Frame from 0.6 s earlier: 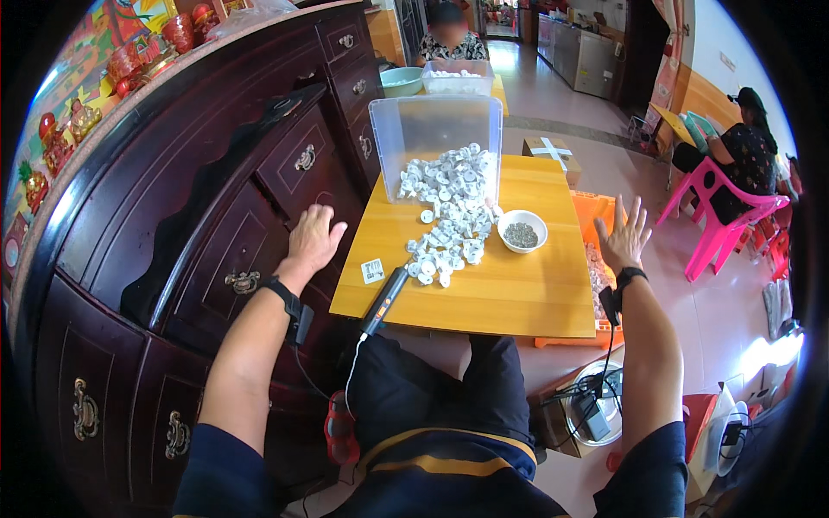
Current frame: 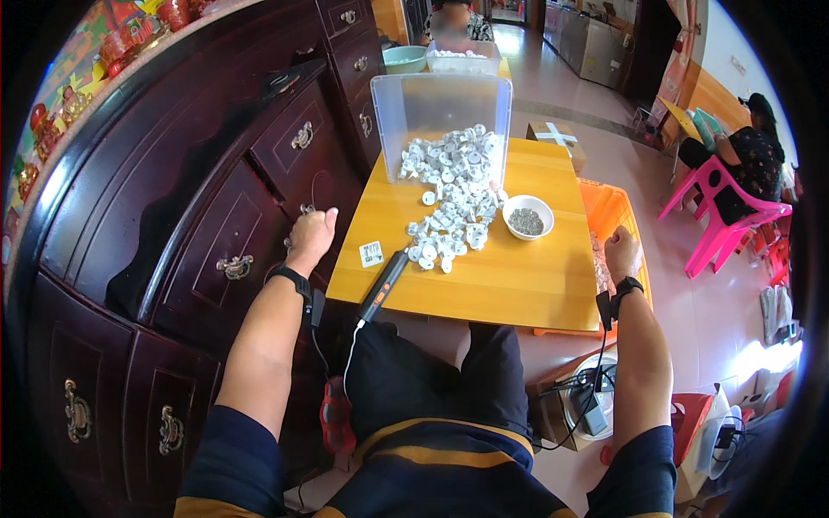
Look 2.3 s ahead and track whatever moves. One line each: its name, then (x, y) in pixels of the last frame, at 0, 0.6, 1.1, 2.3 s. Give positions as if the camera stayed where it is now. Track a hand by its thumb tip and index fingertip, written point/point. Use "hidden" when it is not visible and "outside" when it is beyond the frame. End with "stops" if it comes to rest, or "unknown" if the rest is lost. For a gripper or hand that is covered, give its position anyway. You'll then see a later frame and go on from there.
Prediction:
black electric screwdriver: (383, 285) (383, 285) (382, 283) (406, 262)
left hand: (333, 208)/(323, 225) (349, 224)/(333, 222) (400, 279)/(376, 257) (414, 268)/(402, 250)
right hand: (609, 234)/(614, 241) (594, 214)/(620, 200) (495, 251)/(501, 241) (475, 268)/(485, 244)

